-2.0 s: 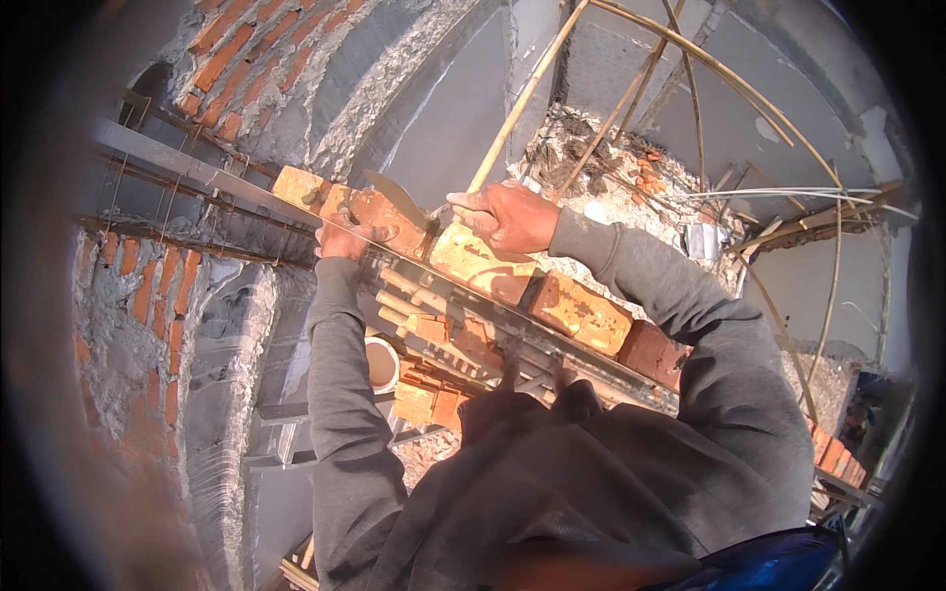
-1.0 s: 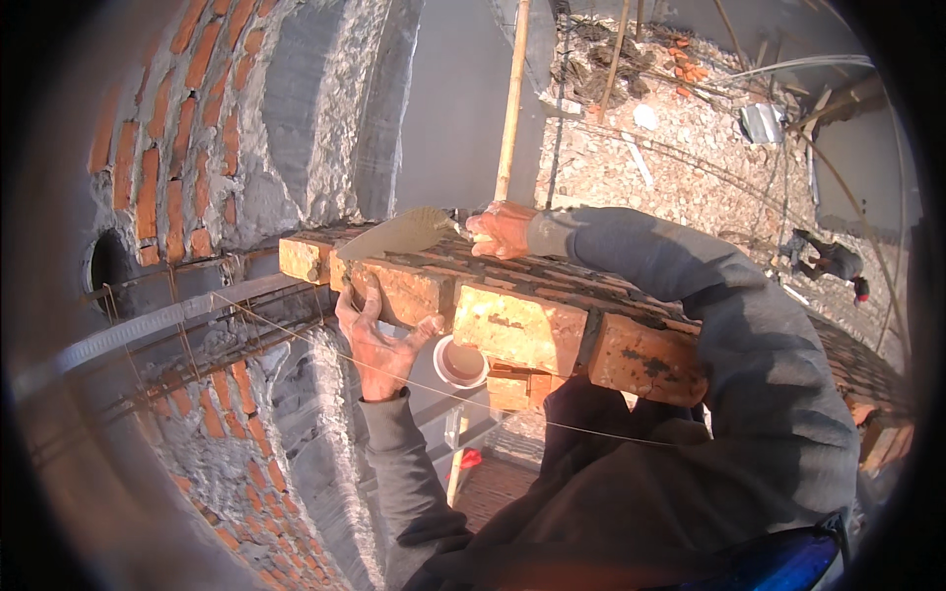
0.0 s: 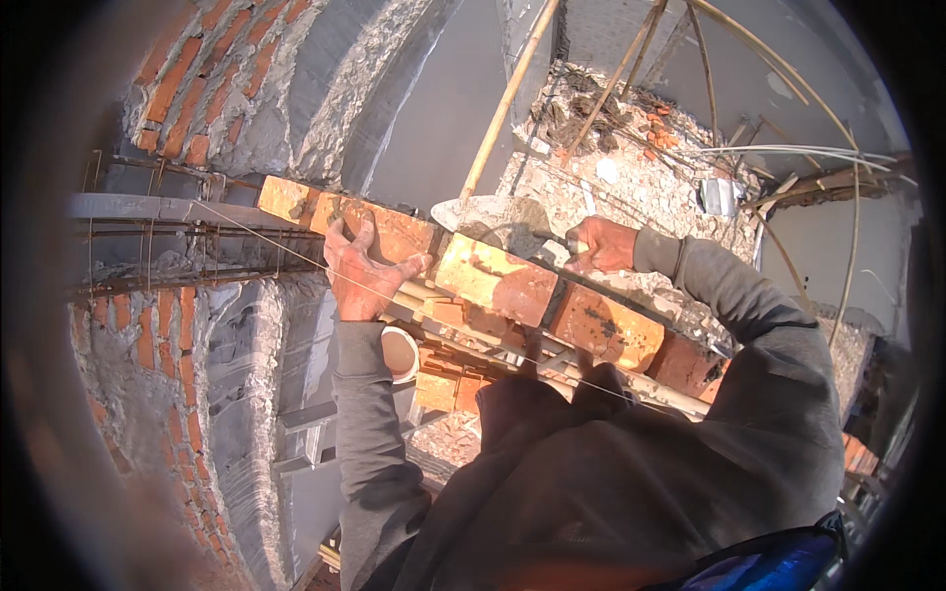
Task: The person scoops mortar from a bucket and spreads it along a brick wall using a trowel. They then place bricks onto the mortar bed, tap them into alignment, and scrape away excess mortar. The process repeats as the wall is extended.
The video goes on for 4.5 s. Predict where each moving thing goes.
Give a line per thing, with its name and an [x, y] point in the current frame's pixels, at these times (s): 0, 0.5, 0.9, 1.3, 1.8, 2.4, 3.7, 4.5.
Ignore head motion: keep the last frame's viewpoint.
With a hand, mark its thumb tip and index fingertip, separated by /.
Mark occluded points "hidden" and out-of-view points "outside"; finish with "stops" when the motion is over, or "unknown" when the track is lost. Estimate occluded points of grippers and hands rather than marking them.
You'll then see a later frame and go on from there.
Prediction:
steel trowel with wooden handle: [510, 223] [465, 186] [255, 342] [390, 267] [446, 305] [445, 334] [491, 344] [534, 329]
left hand: [424, 263]/[367, 224] [419, 334]/[409, 329] [471, 411]/[472, 408] [492, 447]/[491, 445] [514, 438]/[510, 438] [503, 435]/[500, 431] [555, 472]/[555, 468] [578, 489]/[580, 488]
right hand: [568, 268]/[577, 257] [543, 244]/[549, 220] [331, 361]/[349, 343] [419, 303]/[434, 294] [474, 349]/[486, 338] [462, 359]/[466, 378] [500, 376]/[503, 377] [544, 358]/[547, 359]

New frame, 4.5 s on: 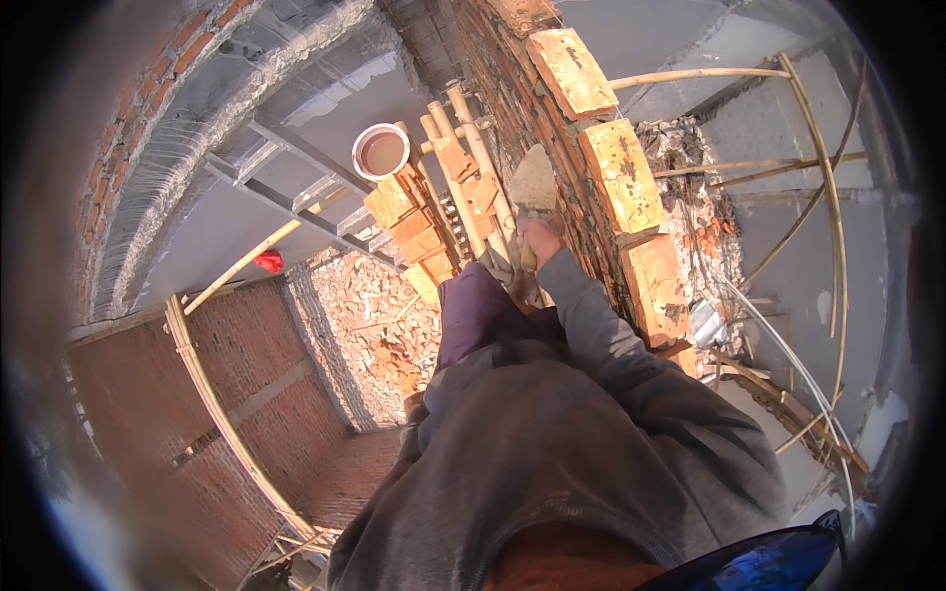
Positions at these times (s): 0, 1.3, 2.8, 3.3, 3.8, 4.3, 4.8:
steel trowel with wooden handle: [531, 189] [467, 106] [423, 122] [439, 122] [400, 120] [359, 181] [438, 324]
left hand: [427, 387]/[429, 390] [432, 358]/[439, 356] [507, 373]/[509, 374] [510, 366]/[514, 368] [541, 284]/[546, 284] [538, 295]/[536, 295] [422, 284]/[417, 285]
right hand: [516, 220]/[518, 223] [463, 138]/[468, 139] [449, 132]/[450, 125] [464, 131]/[476, 125] [421, 100]/[420, 94] [374, 160]/[368, 157] [431, 282]/[422, 289]

